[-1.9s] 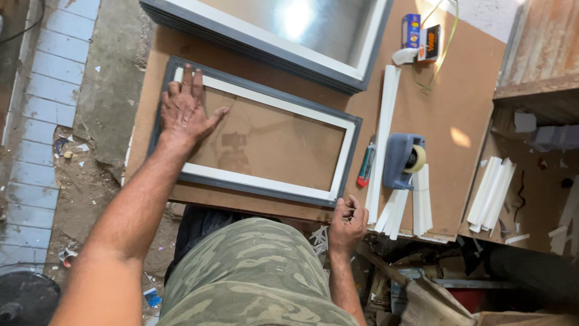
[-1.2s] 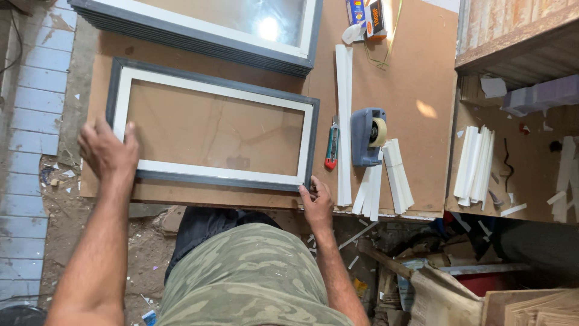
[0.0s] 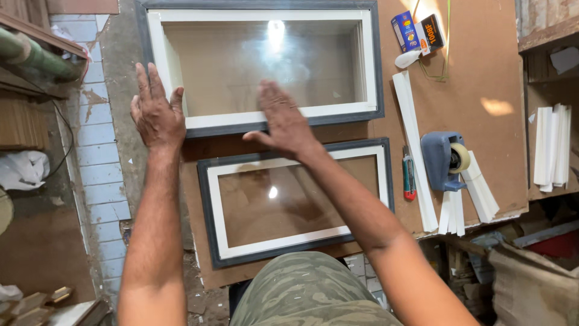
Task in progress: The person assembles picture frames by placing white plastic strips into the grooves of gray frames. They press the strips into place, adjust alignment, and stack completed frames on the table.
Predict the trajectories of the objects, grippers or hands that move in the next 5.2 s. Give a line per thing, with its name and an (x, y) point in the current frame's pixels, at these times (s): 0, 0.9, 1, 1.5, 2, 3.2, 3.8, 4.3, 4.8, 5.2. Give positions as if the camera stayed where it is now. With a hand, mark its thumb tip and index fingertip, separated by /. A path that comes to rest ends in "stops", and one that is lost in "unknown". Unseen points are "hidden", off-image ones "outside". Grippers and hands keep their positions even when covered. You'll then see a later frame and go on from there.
gray picture frame with white border: (297, 201) (297, 201) (297, 201) (298, 202) (300, 209) (269, 63) (225, 54) stops
gray picture frame with glass: hidden hidden hidden hidden hidden (305, 200) (306, 202) (274, 196) (276, 193) (294, 202)
long white plastic strip: hidden hidden hidden hidden hidden hidden hidden hidden (424, 161) (462, 171)
left hand: (184, 78)/(147, 53) (180, 80)/(144, 55) (178, 79)/(140, 54) (215, 224)/(204, 218) (211, 251)/(199, 238) (180, 141)/(158, 127) (234, 226)/(208, 222) (232, 244)/(216, 241) (235, 254)/(223, 251) (312, 242)/(304, 229)
right hand: (248, 135)/(264, 83) (318, 68)/(354, 30) (343, 108)/(373, 70) (393, 214)/(396, 207) (404, 216)/(402, 203) (381, 118)/(387, 110) (393, 207)/(403, 196) (407, 229)/(413, 220) (436, 231)/(446, 227) (455, 244)/(461, 240)

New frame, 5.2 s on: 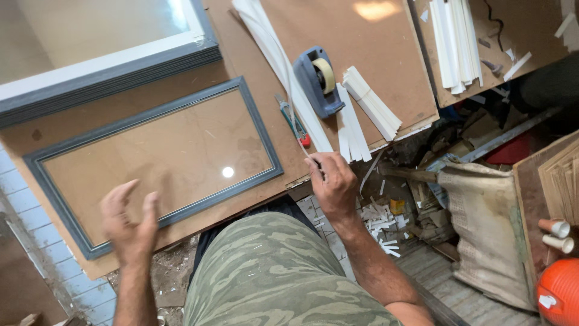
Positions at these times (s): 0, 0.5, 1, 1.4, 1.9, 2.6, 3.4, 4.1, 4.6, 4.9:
long white plastic strip: (288, 77) (189, 196) (169, 206) stops
long white plastic strip: hidden hidden hidden hidden hidden hidden hidden (289, 76) (224, 90) (212, 161)
left hand: (152, 199)/(133, 187) (124, 229)/(121, 219) (99, 242)/(82, 242) (106, 257)/(93, 252) (99, 251)/(86, 245) (92, 252)/(76, 245) (102, 254)/(91, 246) (91, 250)/(38, 253) (173, 200)/(148, 174) (110, 195)/(110, 191)
right hand: (308, 161)/(311, 155) (270, 155)/(270, 148) (263, 168)/(270, 156) (262, 185)/(264, 168) (265, 182)/(265, 167) (263, 180)/(260, 168) (263, 181)/(261, 168) (320, 156)/(329, 152) (250, 174)/(253, 170) (253, 133)/(248, 120)

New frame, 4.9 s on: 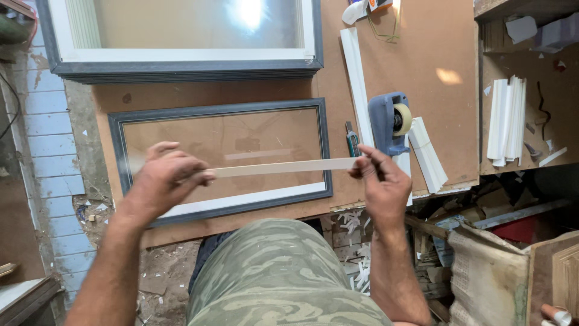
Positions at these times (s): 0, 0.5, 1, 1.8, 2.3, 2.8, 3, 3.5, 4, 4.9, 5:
long white plastic strip: (276, 168) (222, 132) (217, 121) (227, 114) (228, 111) (215, 116) stops
short white plastic strip: hidden hidden hidden hidden hidden hidden hidden hidden (396, 169) (377, 158) (362, 170)
short white plastic strip: hidden hidden hidden hidden hidden hidden hidden hidden (400, 168) (378, 158) (355, 165)
left hand: (211, 180)/(209, 176) (132, 137)/(122, 137) (126, 120)/(106, 118) (124, 112)/(95, 111) (125, 111)/(95, 111) (129, 133)/(112, 131) (145, 142)/(134, 144) (192, 159)/(178, 161) (293, 152)/(286, 142) (370, 188)/(368, 173) (372, 181)/(371, 167)
right hand: (357, 161)/(356, 149) (316, 119)/(325, 113) (310, 106)/(324, 102) (305, 102)/(320, 97) (304, 99)/(320, 92) (376, 153)/(385, 154) (399, 176)/(414, 176) (401, 185)/(409, 185) (398, 184)/(406, 183) (388, 189)/(396, 188) (372, 195)/(384, 187)

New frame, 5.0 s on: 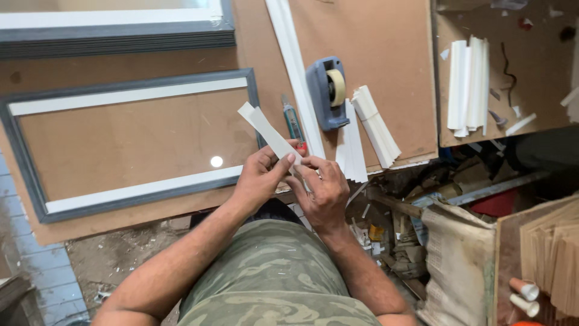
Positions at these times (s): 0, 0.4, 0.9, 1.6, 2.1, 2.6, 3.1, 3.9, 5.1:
short white plastic strip: (280, 148) (275, 162) (290, 138) (251, 124) stops
short white plastic strip: (273, 142) (267, 152) (229, 130) (184, 124) stops
left hand: (293, 160)/(296, 144) (275, 165)/(269, 164) (235, 139)/(234, 139) (228, 136)/(226, 121) (248, 146)/(247, 123) (248, 146)/(248, 125) (247, 146)/(247, 125) (247, 155)/(248, 125) (244, 171)/(249, 124)
right hand: (291, 176)/(303, 165) (273, 178)/(278, 161) (290, 151)/(292, 149) (255, 135)/(258, 126) (255, 135)/(262, 131) (352, 112)/(356, 113) (344, 114)/(344, 118) (344, 134)/(346, 137) (257, 167)/(274, 157)

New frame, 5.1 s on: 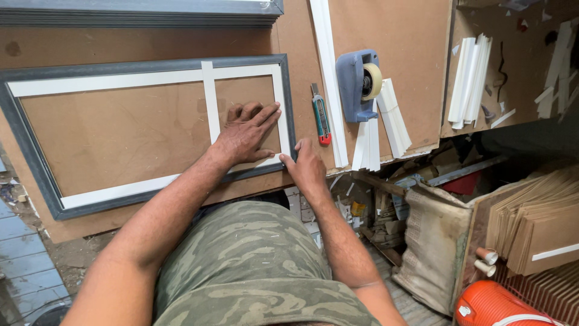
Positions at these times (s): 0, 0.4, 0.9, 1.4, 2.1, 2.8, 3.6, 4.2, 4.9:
left hand: (270, 160)/(278, 112) (268, 160)/(277, 112) (279, 146)/(276, 111) (294, 125)/(280, 110) (315, 122)/(309, 109) (295, 106)/(292, 103) (276, 88)/(262, 73) (277, 93)/(262, 74) (275, 90)/(271, 64)
right hand: (281, 155)/(299, 146) (281, 164)/(298, 153) (371, 103)/(369, 105) (367, 118)/(361, 122) (370, 121)/(371, 120) (299, 126)/(318, 71) (288, 62)/(288, 63) (272, 66)/(276, 61) (367, 95)/(389, 81)

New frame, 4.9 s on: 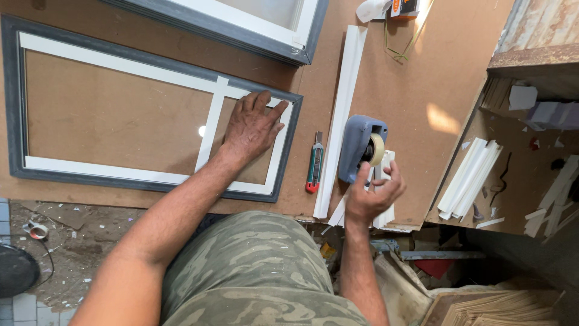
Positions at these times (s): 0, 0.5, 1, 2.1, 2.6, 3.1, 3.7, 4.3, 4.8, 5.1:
short white plastic strip: (211, 126) (211, 126) (212, 121) (150, 140) (43, 103) (35, 100) (28, 99) (43, 96) (37, 95) (30, 93)
left hand: (281, 126)/(285, 101) (281, 123)/(280, 80) (226, 138)/(207, 118) (131, 151)/(139, 151) outside/(2, 124) outside (17, 144)/(19, 116) (35, 152)/(33, 118) (30, 151)/(28, 116) (22, 150)/(21, 116)
right hand: (364, 165)/(388, 161) (365, 169)/(361, 170) (362, 178)/(357, 179) (149, 160)/(185, 138) (37, 106)/(64, 89) (21, 103)/(51, 86) (74, 181)/(84, 178) (39, 163)/(72, 151) (29, 156)/(48, 151) (2, 163)/(28, 168)

